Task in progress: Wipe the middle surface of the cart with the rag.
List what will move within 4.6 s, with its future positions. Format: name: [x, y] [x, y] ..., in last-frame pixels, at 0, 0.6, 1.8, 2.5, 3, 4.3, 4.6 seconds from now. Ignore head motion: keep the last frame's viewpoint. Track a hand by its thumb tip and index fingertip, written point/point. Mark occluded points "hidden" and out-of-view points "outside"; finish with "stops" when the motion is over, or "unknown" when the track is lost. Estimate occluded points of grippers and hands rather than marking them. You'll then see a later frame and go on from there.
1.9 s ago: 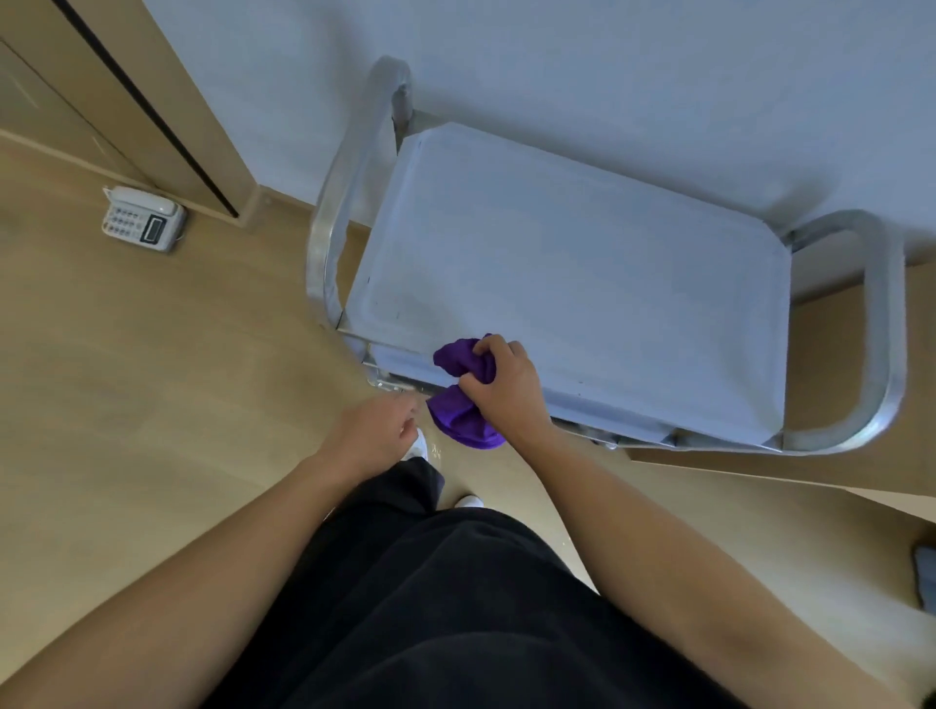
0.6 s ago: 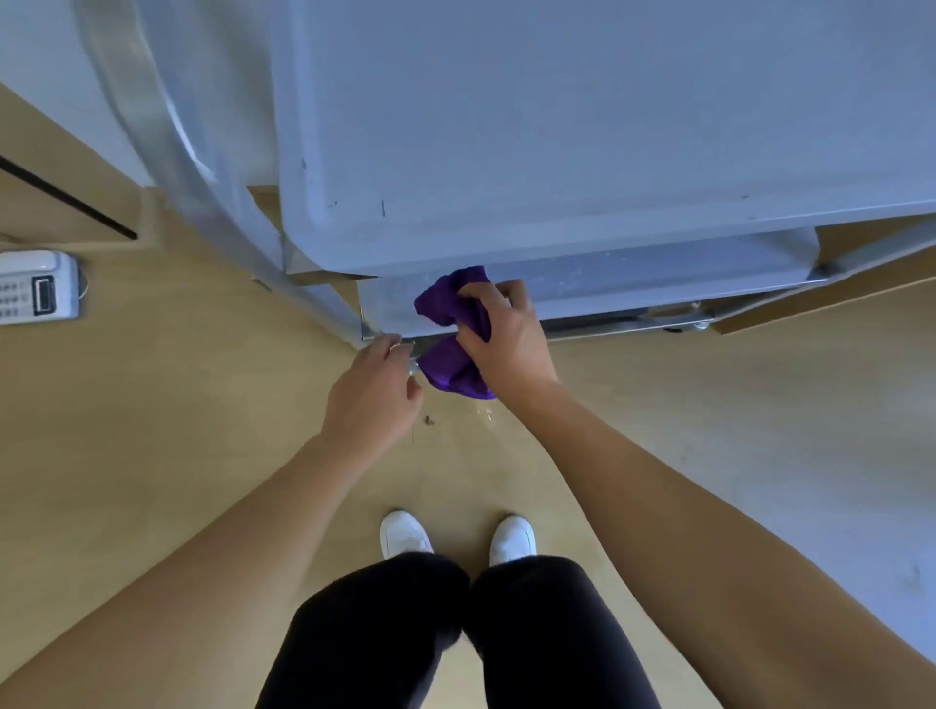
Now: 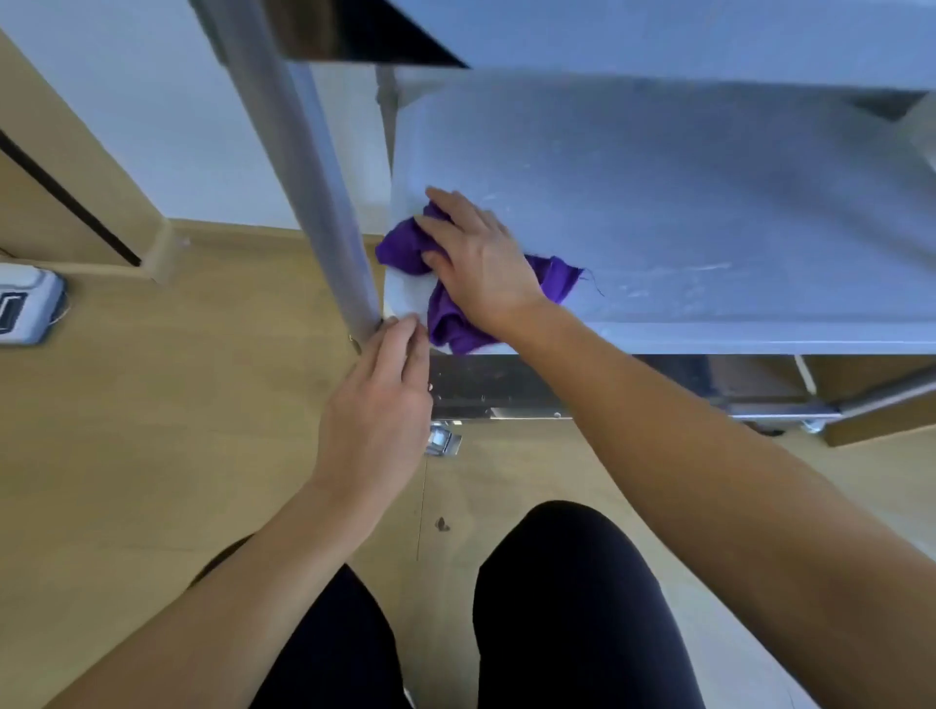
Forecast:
purple rag: [456, 281] [446, 256] [466, 298] [477, 289] [457, 272] [463, 194] [459, 190]
left hand: [408, 391]/[410, 337] [409, 405]/[421, 338] [421, 392]/[416, 332] [423, 369]/[414, 347] [406, 309]/[424, 304] [421, 263]/[444, 247] [422, 250]/[442, 236]
right hand: [433, 249]/[425, 221] [429, 215]/[412, 190] [447, 261]/[423, 247] [466, 262]/[444, 254] [437, 241]/[409, 225] [450, 170]/[423, 155] [444, 162]/[417, 152]

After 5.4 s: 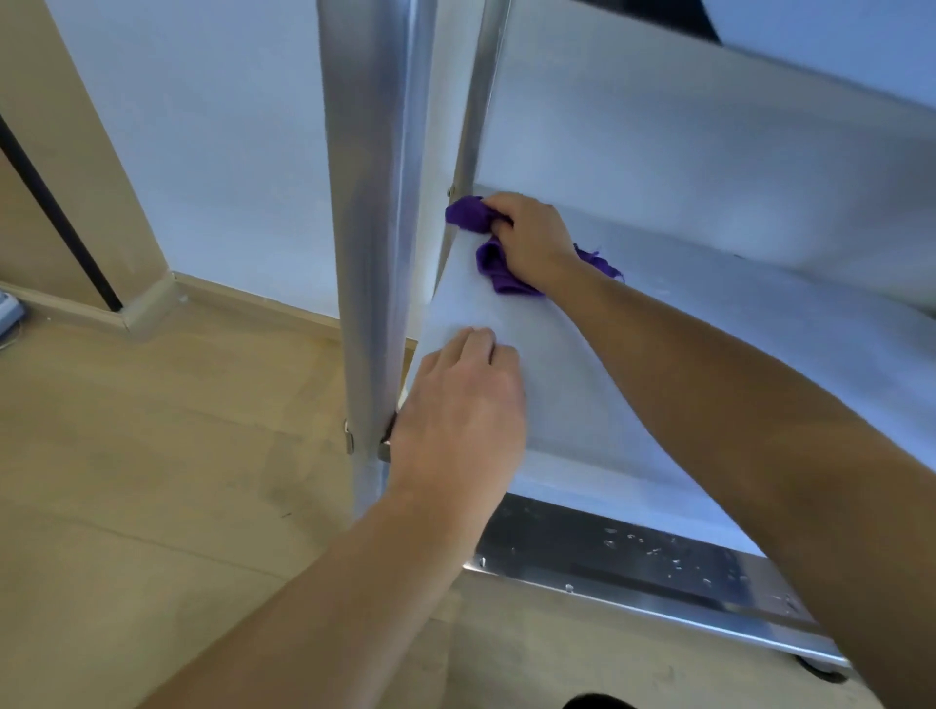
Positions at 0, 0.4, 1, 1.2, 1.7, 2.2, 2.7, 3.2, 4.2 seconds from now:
purple rag: [505, 254] [508, 270] [509, 232] [529, 314] [562, 314] [565, 314] [572, 292] [510, 240] [648, 321]
left hand: [495, 386]/[502, 367] [504, 376]/[509, 354] [510, 386]/[511, 366] [507, 380]/[506, 357] [493, 374]/[495, 358] [495, 381]/[497, 383] [542, 377]/[534, 356] stops
right hand: [505, 221]/[479, 217] [503, 240]/[475, 221] [514, 213]/[481, 204] [521, 286]/[494, 262] [564, 292]/[531, 273] [574, 285]/[535, 273] [579, 262]/[548, 247] [513, 216]/[489, 198] [656, 296]/[620, 277]

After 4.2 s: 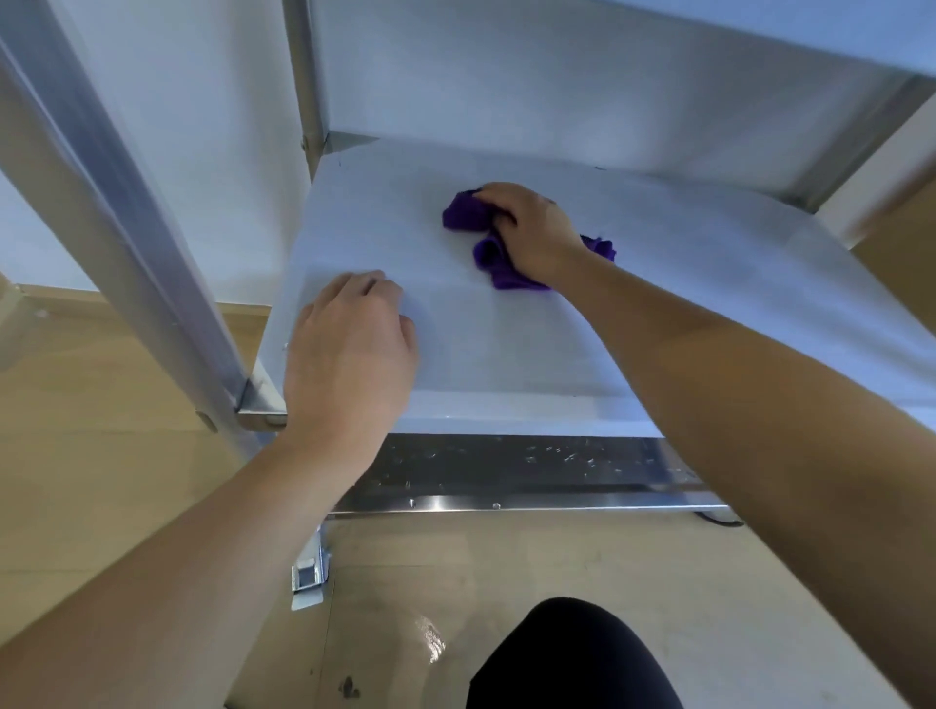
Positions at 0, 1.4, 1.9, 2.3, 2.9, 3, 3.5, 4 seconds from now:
purple rag: [506, 244] [576, 339] [677, 341] [654, 344] [655, 320] [602, 312] [656, 284] [669, 257]
left hand: [380, 313]/[384, 295] [371, 301]/[381, 285] [565, 355]/[565, 356] [567, 365]/[564, 362] [567, 372]/[564, 372] [567, 369]/[564, 371] [530, 330]/[522, 325] [529, 331]/[524, 337]
right hand: [507, 218]/[473, 204] [571, 306]/[545, 276] [681, 316]/[656, 285] [665, 320]/[641, 285] [666, 299]/[640, 264] [612, 288]/[578, 262] [668, 264]/[651, 236] [684, 244]/[665, 224]

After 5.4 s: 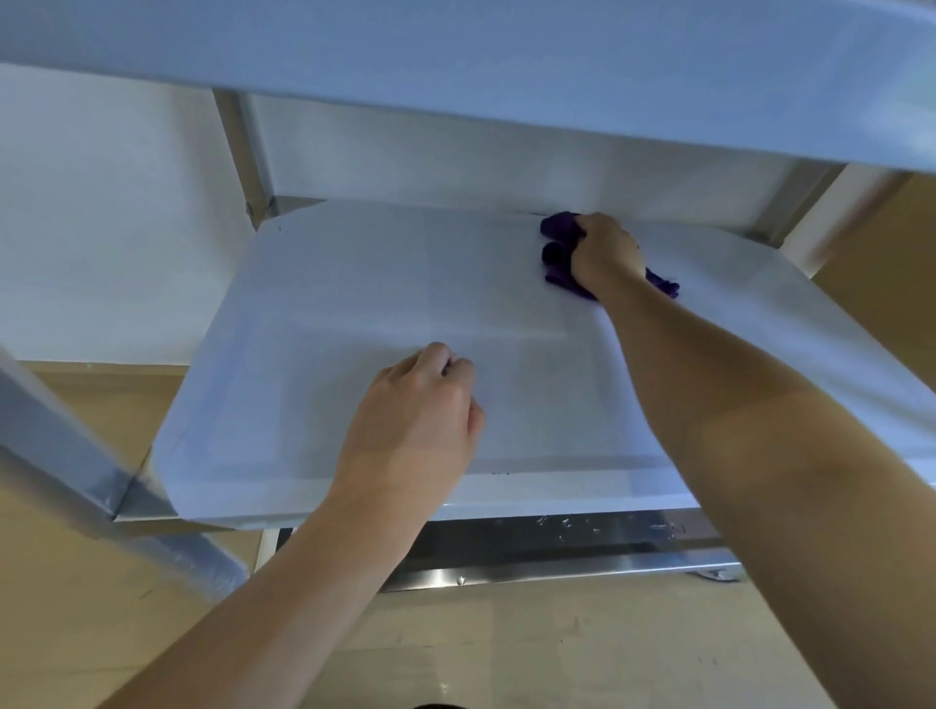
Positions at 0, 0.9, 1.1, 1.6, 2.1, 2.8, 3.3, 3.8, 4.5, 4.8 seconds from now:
purple rag: [575, 259] [503, 324] [565, 331] [537, 387] [718, 391] [778, 401] [863, 396] [824, 377] [807, 349] [698, 326]
left hand: [445, 405]/[447, 403] [455, 395]/[453, 393] [453, 393]/[451, 388] [465, 388]/[462, 372] [544, 391]/[542, 380] [734, 457]/[729, 445] [709, 437]/[679, 430] [722, 443]/[676, 432] [720, 444]/[679, 424] [711, 446]/[677, 432]
right hand: [595, 240]/[577, 228] [494, 308]/[476, 283] [572, 309]/[544, 285] [547, 362]/[520, 326] [740, 369]/[707, 337] [781, 384]/[761, 349] [878, 375]/[858, 346] [836, 354]/[801, 329] [820, 327]/[778, 314] [688, 319]/[660, 295]

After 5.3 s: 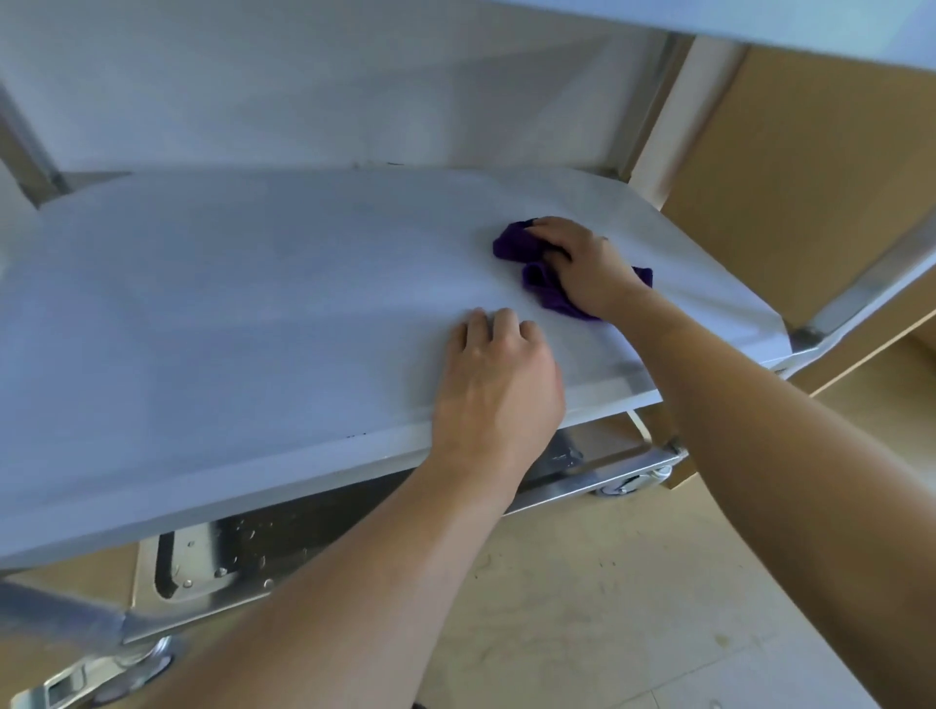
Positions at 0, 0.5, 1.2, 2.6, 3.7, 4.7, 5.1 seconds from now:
purple rag: [548, 270] [544, 313] [487, 276] [527, 221] [503, 215] [622, 214] [651, 292]
left hand: [515, 365]/[504, 368] [418, 351]/[420, 349] [393, 372]/[400, 361] [536, 347]/[530, 344] [568, 312]/[557, 311] [570, 311]/[560, 305] [572, 313]/[557, 301]
right hand: [557, 254]/[529, 234] [548, 290]/[517, 267] [498, 252]/[469, 236] [529, 203]/[499, 198] [508, 206]/[477, 203] [632, 201]/[605, 194] [658, 273]/[626, 251]

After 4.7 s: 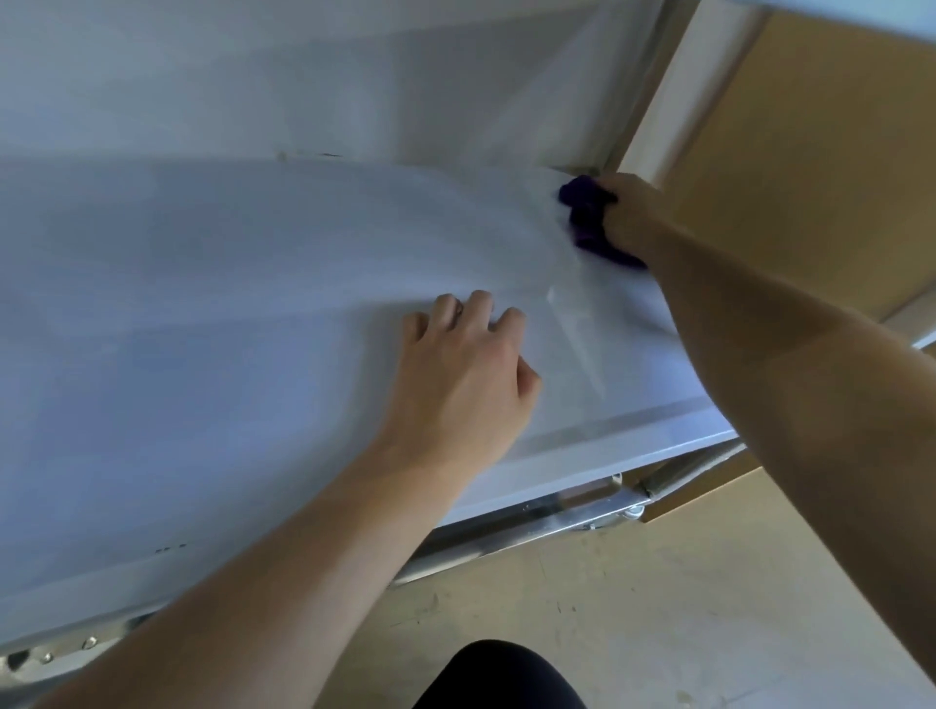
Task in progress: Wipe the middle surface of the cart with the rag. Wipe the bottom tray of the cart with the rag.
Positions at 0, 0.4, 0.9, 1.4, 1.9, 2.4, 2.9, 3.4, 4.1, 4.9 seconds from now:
purple rag: [594, 222] [616, 324] [606, 374] [549, 384] [481, 397] outside [94, 644] [70, 640] [104, 523] [33, 627]
left hand: [503, 356]/[495, 344] [505, 357]/[493, 338] [494, 358]/[478, 344] [428, 402]/[421, 395] [239, 558]/[259, 531] outside outside outside outside outside
right hand: [606, 208]/[576, 198] [625, 302]/[590, 272] [610, 343]/[568, 310] [551, 356]/[505, 326] [448, 378]/[454, 326] outside [44, 641]/[52, 583] [41, 635]/[2, 616] [82, 503]/[60, 479] [9, 619]/outside

